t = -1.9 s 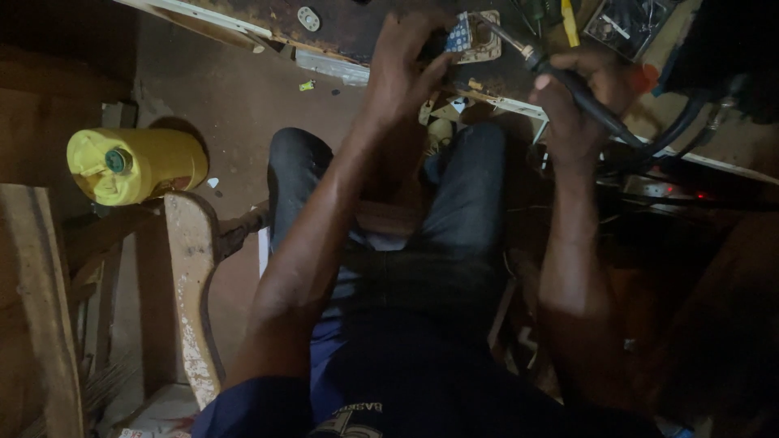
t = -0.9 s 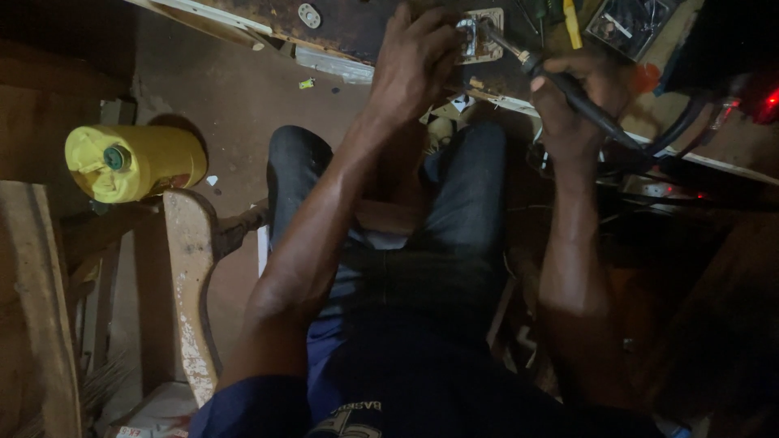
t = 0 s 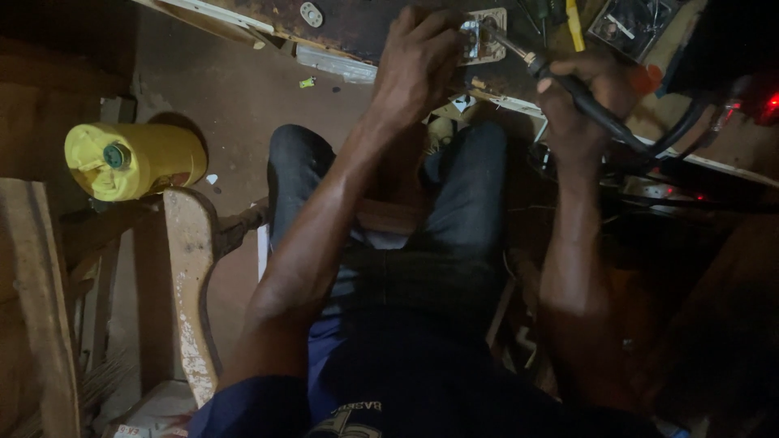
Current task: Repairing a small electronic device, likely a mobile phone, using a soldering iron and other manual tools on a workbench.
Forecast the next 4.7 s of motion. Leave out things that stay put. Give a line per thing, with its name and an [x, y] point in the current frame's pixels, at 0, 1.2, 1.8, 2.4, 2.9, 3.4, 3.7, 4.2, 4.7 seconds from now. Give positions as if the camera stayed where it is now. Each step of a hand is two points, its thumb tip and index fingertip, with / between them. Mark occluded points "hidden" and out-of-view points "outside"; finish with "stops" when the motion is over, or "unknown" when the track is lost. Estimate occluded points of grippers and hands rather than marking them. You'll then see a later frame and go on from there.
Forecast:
black-handled soldering iron: [567, 83] [565, 86] [575, 90] [565, 89] [557, 90] [593, 80] stops
beige phone housing: [477, 38] [477, 38] [477, 37] [476, 38] [477, 37] [475, 35] [477, 34] [451, 32] [447, 32]
left hand: [462, 50]/[468, 40] [460, 51]/[466, 37] [459, 55]/[467, 40] [462, 52]/[463, 41] [458, 52]/[464, 41] [470, 57]/outside [475, 56]/[478, 26] [479, 52]/[490, 17] [478, 58]/[486, 25]
right hand: [544, 79]/[554, 72] [539, 80]/[551, 72] [553, 77]/[561, 70] [542, 80]/[553, 74] [538, 74]/[541, 77] [579, 75]/[594, 63] [579, 68]/[592, 61] [578, 71]/[590, 64] [579, 69]/[595, 60]

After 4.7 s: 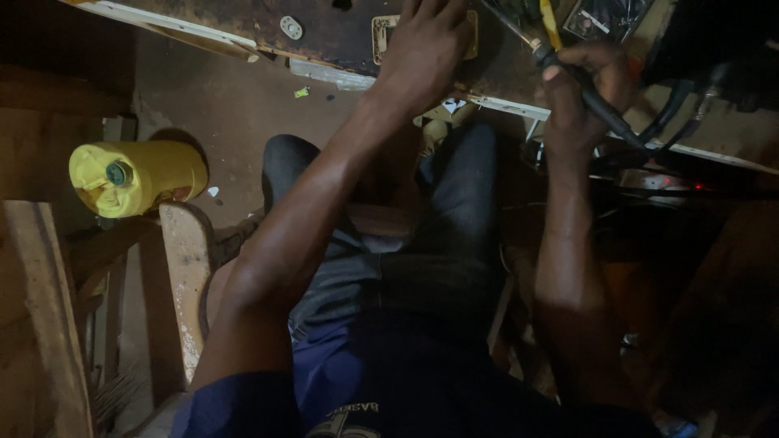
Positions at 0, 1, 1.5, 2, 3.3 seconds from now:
black-handled soldering iron: [570, 78] [578, 76] [511, 65] [487, 65] [492, 65]
beige phone housing: [425, 38] [421, 38] [416, 39] [415, 35] [406, 36]
left hand: [457, 61]/[462, 29] [455, 51]/[464, 30] [454, 63]/[457, 33] [461, 44]/[467, 27] [441, 61]/[454, 56]
right hand: [553, 67]/[567, 57] [560, 65]/[576, 52] [486, 69]/[506, 32] [475, 61]/[486, 33] [477, 72]/[493, 37]

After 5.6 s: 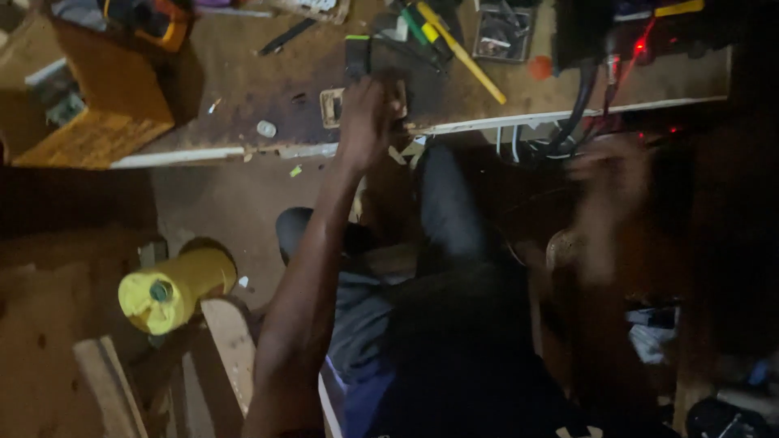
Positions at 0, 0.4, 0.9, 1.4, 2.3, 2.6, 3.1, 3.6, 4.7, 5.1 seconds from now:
beige phone housing: [363, 105] [363, 67] [388, 73] [375, 145] [365, 152] [367, 149] [363, 177] [371, 175] [380, 197] [381, 200]
blue keypad circuit board: hidden hidden [384, 81] [374, 150] [385, 160] hidden hidden hidden hidden hidden
left hand: [390, 120]/[388, 108] [360, 54]/[363, 70] [363, 82]/[359, 56] [368, 141]/[352, 135] [365, 170]/[345, 142] [367, 163]/[348, 142] [344, 178]/[324, 152] [364, 177]/[353, 152] [373, 177]/[368, 146] [375, 181]/[373, 150]
right hand: [599, 156]/[601, 149] [382, 132]/[391, 100] [388, 96]/[383, 67] [392, 145]/[387, 130] [373, 166]/[382, 133] [381, 163]/[383, 130] [392, 144]/[387, 134] [378, 153]/[381, 145] [379, 159]/[387, 160] [381, 160]/[386, 160]

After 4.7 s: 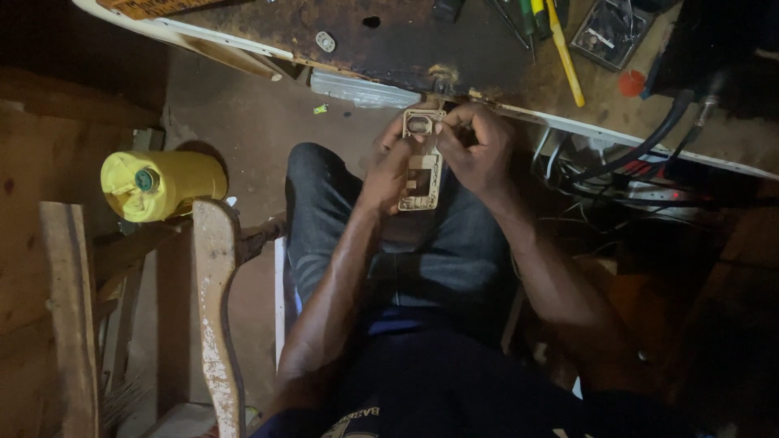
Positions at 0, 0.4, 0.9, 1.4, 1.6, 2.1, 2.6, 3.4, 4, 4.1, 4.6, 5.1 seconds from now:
left hand: [421, 137]/[426, 102] [421, 142]/[430, 108] [430, 136]/[433, 109] [429, 135]/[435, 108] [429, 137]/[433, 102] [429, 139]/[433, 100] [432, 134]/[439, 98] [422, 133]/[427, 105] [416, 134]/[422, 122] [417, 136]/[424, 124] [451, 149]/[435, 113] [447, 150]/[434, 121]
right hand: [440, 119]/[447, 123] [441, 120]/[445, 123] [440, 123]/[444, 128] [445, 121]/[448, 127] [442, 124]/[448, 122] [441, 116]/[441, 112] [448, 114]/[449, 113] [450, 114]/[452, 113] [469, 99]/[468, 101] [466, 100]/[462, 102] [459, 107]/[461, 106] [465, 100]/[461, 103]

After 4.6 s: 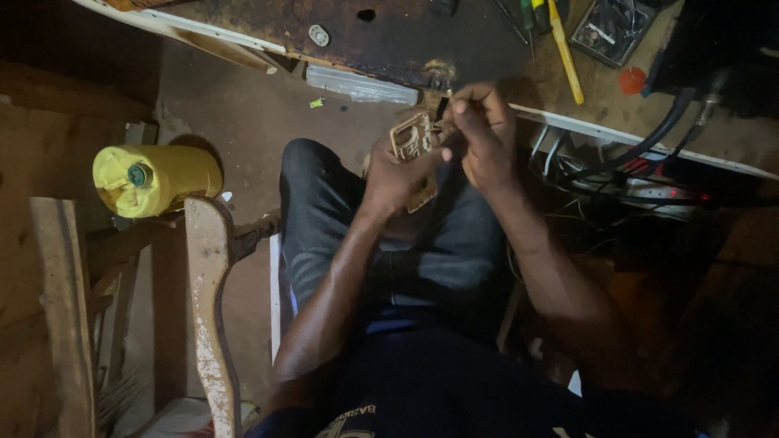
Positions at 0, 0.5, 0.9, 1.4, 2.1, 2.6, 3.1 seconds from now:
beige phone housing: [414, 161] [416, 154] [420, 161] [424, 171] [405, 166] [333, 140] [318, 122]
blue keypad circuit board: [452, 144] [450, 151] [453, 165] [453, 178] [433, 171] [362, 139] [348, 115]
small LED with thin wires: [449, 94] [454, 90] [472, 81] [470, 84] [466, 88] hidden hidden
left hand: [448, 151]/[431, 114] [443, 151]/[430, 122] [448, 161]/[439, 137] [450, 169]/[454, 155] [429, 158]/[430, 144] [353, 127]/[353, 113] [333, 109]/[330, 93]
right hand: [456, 107]/[458, 106] [462, 99]/[458, 102] [472, 98]/[477, 98] [470, 103]/[471, 105] [472, 97]/[472, 96] outside outside

